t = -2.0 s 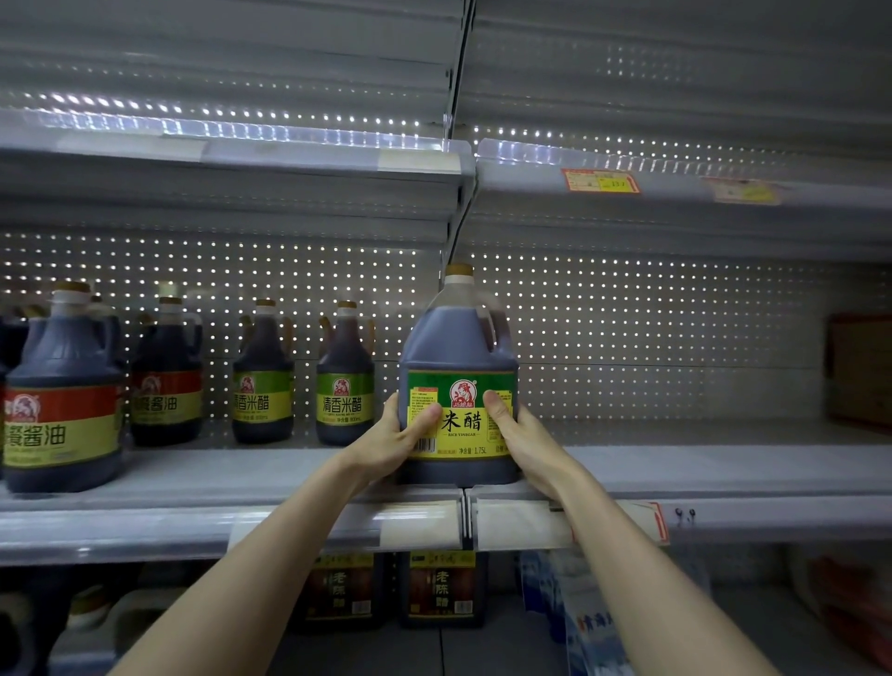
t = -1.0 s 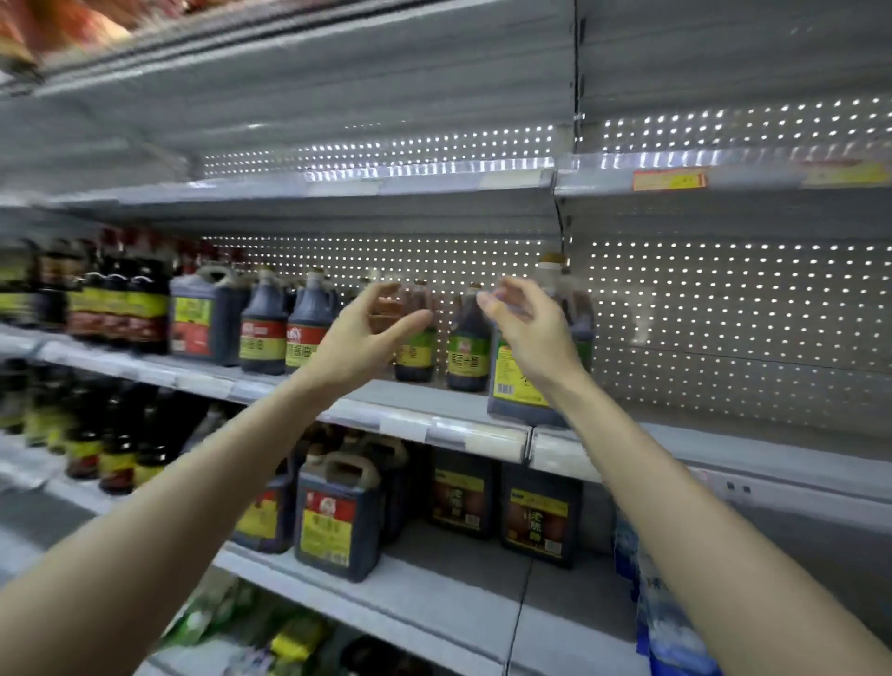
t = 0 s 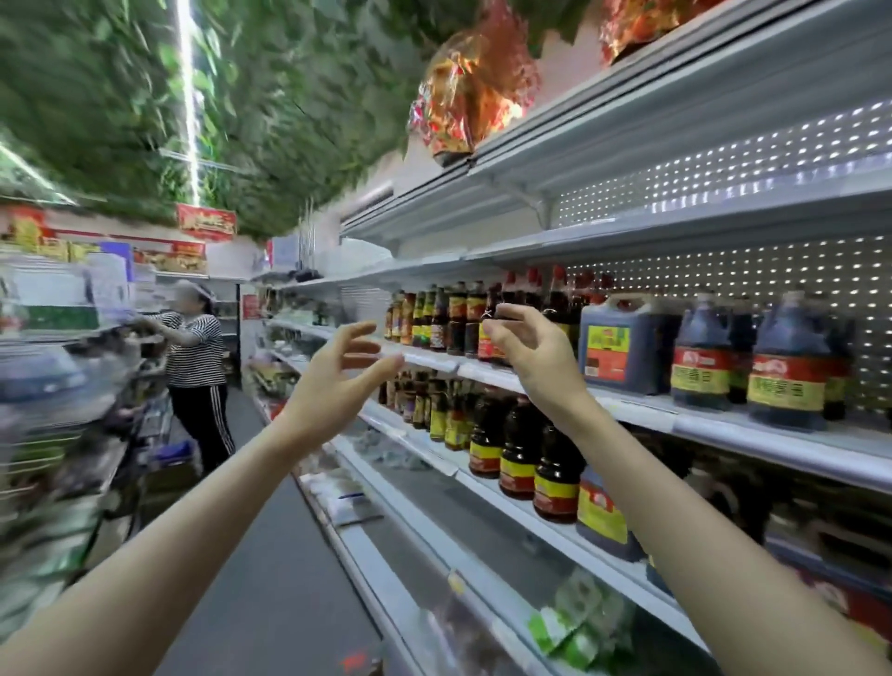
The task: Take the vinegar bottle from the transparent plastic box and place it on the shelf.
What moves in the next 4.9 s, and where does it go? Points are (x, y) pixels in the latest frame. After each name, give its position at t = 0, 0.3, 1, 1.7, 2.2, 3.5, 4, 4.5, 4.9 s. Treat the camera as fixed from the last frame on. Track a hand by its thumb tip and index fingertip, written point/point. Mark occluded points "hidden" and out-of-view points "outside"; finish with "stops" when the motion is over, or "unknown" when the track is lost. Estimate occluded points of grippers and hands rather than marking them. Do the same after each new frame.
small vinegar bottle with green-yellow label: hidden hidden hidden hidden (368, 654) (368, 654) (370, 645) (386, 568) (397, 461)
left hand: (412, 347)/(383, 320) (346, 345)/(339, 319) (353, 343)/(353, 330) (393, 400)/(399, 396) (393, 506)/(397, 503) (351, 645)/(351, 648) (355, 635)/(356, 637) (374, 574)/(390, 571) (388, 469)/(407, 461)
right hand: (484, 318)/(490, 304) (401, 322)/(409, 312) (382, 329)/(387, 324) (407, 401)/(413, 401) (406, 511)/(411, 515) (363, 651)/(359, 660) (374, 638)/(369, 649) (392, 556)/(391, 564) (401, 443)/(404, 452)

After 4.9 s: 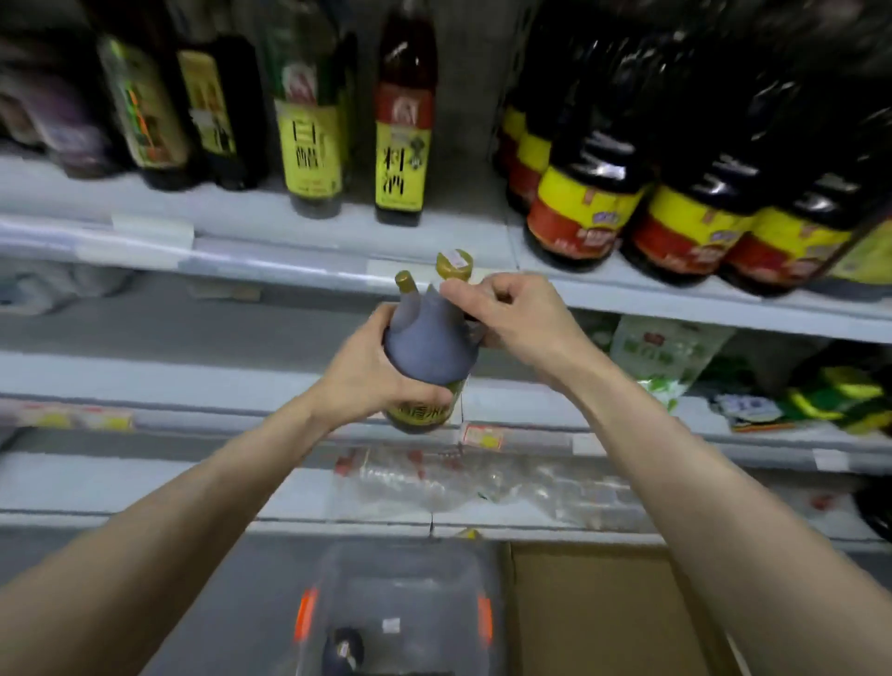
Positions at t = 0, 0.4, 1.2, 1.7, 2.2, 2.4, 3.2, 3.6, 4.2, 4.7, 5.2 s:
small vinegar bottle with green-yellow label: (429, 348) outside hidden hidden hidden outside outside outside outside outside outside
left hand: (451, 399)/(425, 320) outside unknown
right hand: (434, 283)/(486, 314) outside unknown

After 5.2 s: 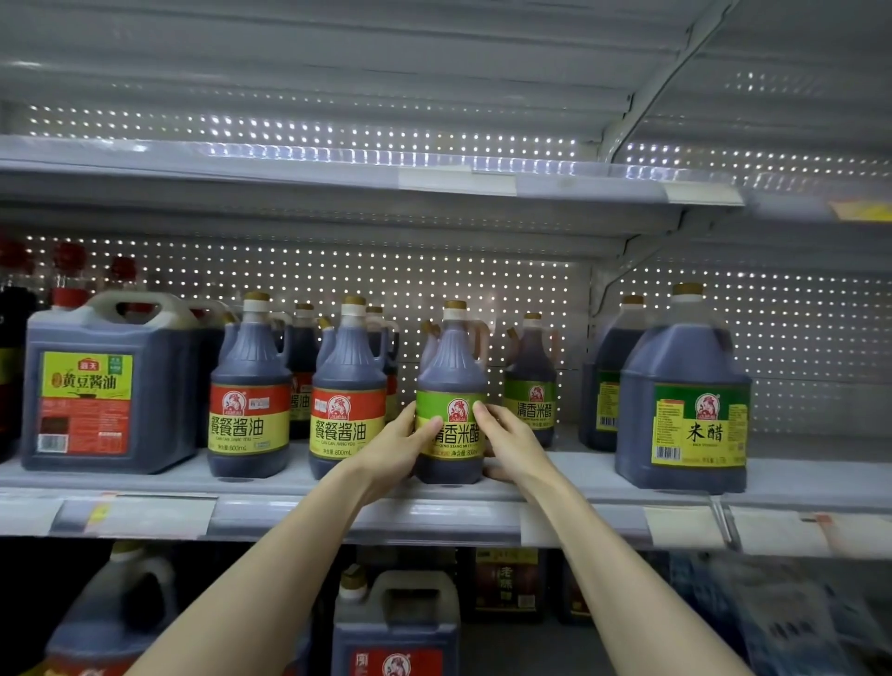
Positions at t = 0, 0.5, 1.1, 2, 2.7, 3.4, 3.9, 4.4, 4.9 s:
left hand: (444, 418)/(448, 401) (443, 414)/(439, 409) (441, 415)/(441, 411) (441, 415)/(441, 414) (412, 393)/(390, 365) outside unknown
right hand: (473, 400)/(469, 400) (476, 398)/(467, 403) (475, 400)/(471, 404) (476, 400)/(470, 405) (455, 379)/(455, 364) outside unknown

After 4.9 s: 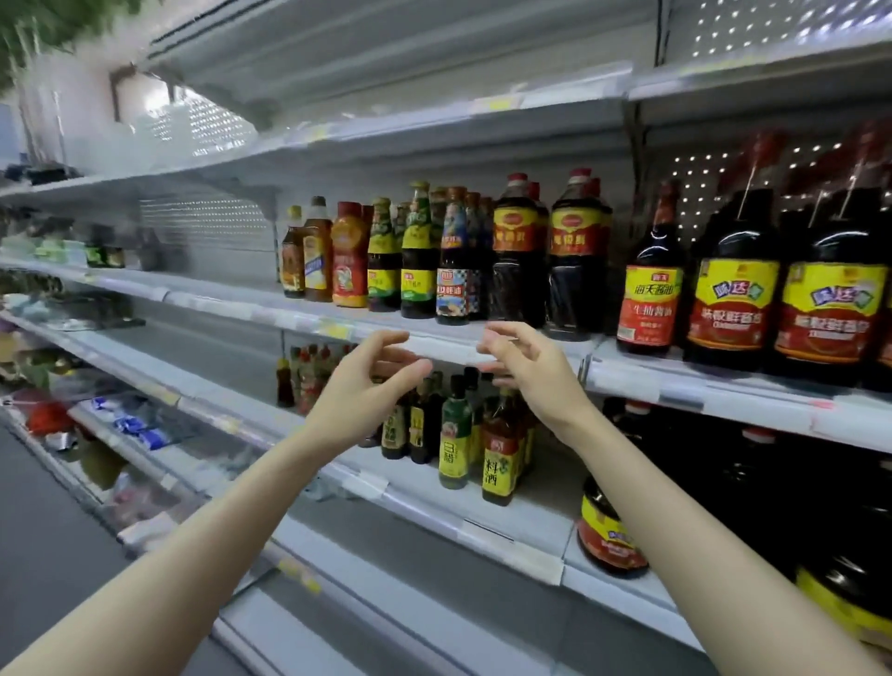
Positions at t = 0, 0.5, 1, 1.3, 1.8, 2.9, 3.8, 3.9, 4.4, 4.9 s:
small vinegar bottle with green-yellow label: hidden hidden outside outside outside outside (463, 575) (468, 531) (610, 470) outside
left hand: (425, 358)/(415, 330) (429, 455)/(431, 439) (426, 637)/(429, 623) outside outside outside (464, 615)/(494, 544) (472, 575)/(502, 500) (626, 534)/(655, 420) unknown
right hand: (484, 332)/(480, 323) (468, 444)/(468, 441) (461, 642)/(465, 646) outside outside outside (504, 495)/(503, 546) (510, 441)/(511, 494) (646, 318)/(677, 370) unknown

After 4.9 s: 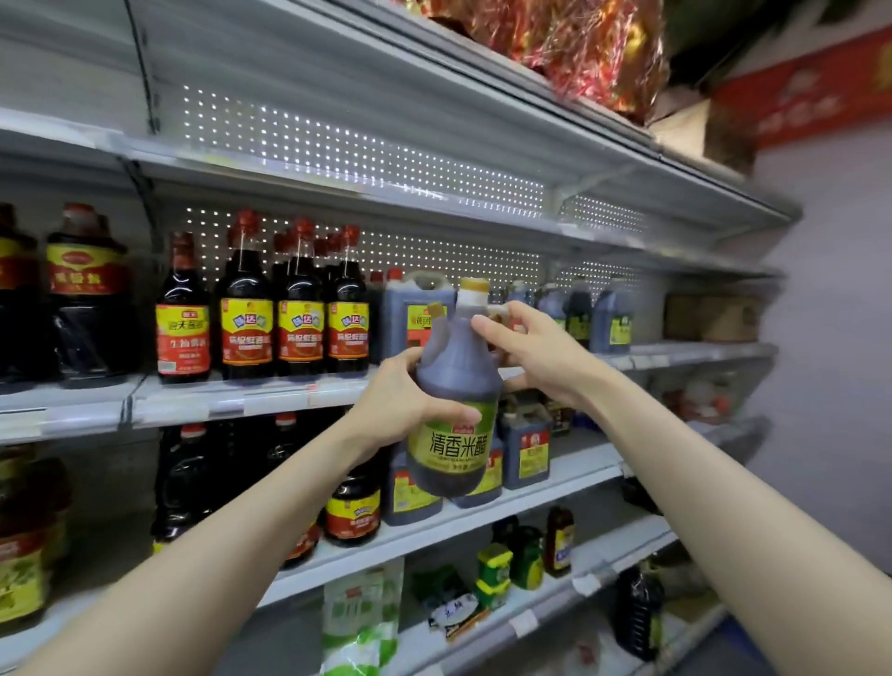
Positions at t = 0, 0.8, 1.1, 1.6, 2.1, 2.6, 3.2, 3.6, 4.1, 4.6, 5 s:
small vinegar bottle with green-yellow label: (454, 396) (604, 355) (607, 344) (623, 333) (613, 316) (597, 317) (585, 323) stops
left hand: (474, 419)/(453, 362) (620, 366)/(591, 334) (623, 352)/(590, 323) (637, 341)/(609, 323) (630, 324)/(605, 307) (610, 322)/(585, 305) (604, 320)/(585, 314) (600, 325)/(583, 321) stops
right hand: (471, 315)/(477, 332) (615, 307)/(613, 309) (621, 306)/(617, 310) (634, 305)/(628, 305) (625, 293)/(620, 292) (609, 293)/(605, 290) (598, 300)/(586, 296) (599, 316)/(585, 318) (599, 318)/(587, 324) stops

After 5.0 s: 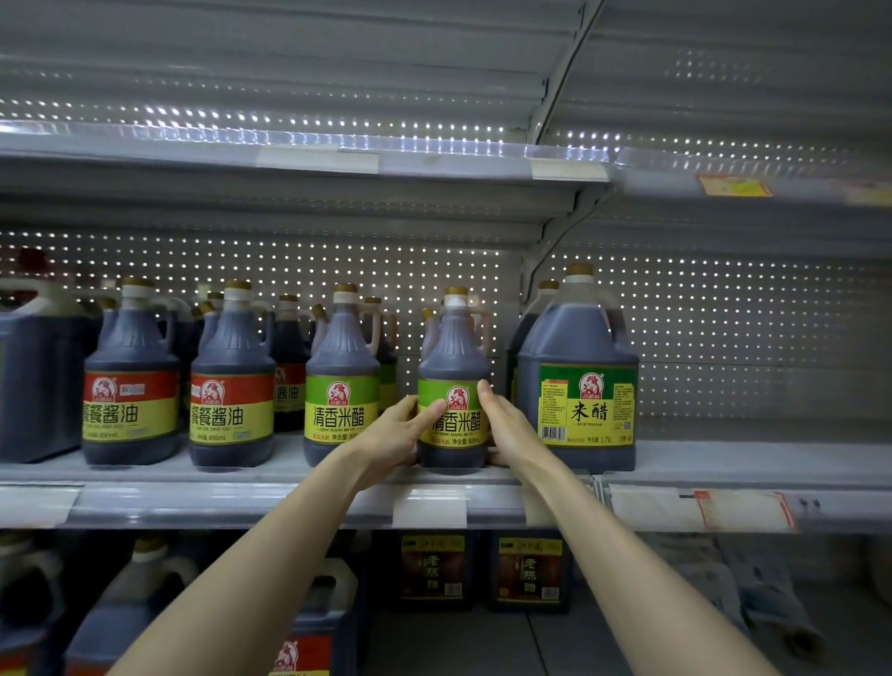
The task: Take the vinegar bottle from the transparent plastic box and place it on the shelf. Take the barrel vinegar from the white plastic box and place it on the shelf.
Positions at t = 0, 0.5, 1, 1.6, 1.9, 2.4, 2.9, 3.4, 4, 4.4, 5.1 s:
left hand: (446, 396)/(448, 396) (445, 397)/(447, 398) (446, 399)/(448, 396) (422, 378)/(407, 365) (383, 401)/(375, 377) (316, 490)/(315, 443) outside outside outside outside outside
right hand: (476, 377)/(461, 390) (475, 376)/(460, 391) (478, 377)/(464, 392) (483, 374)/(484, 371) (456, 383)/(464, 375) (422, 454)/(435, 433) outside outside outside outside outside

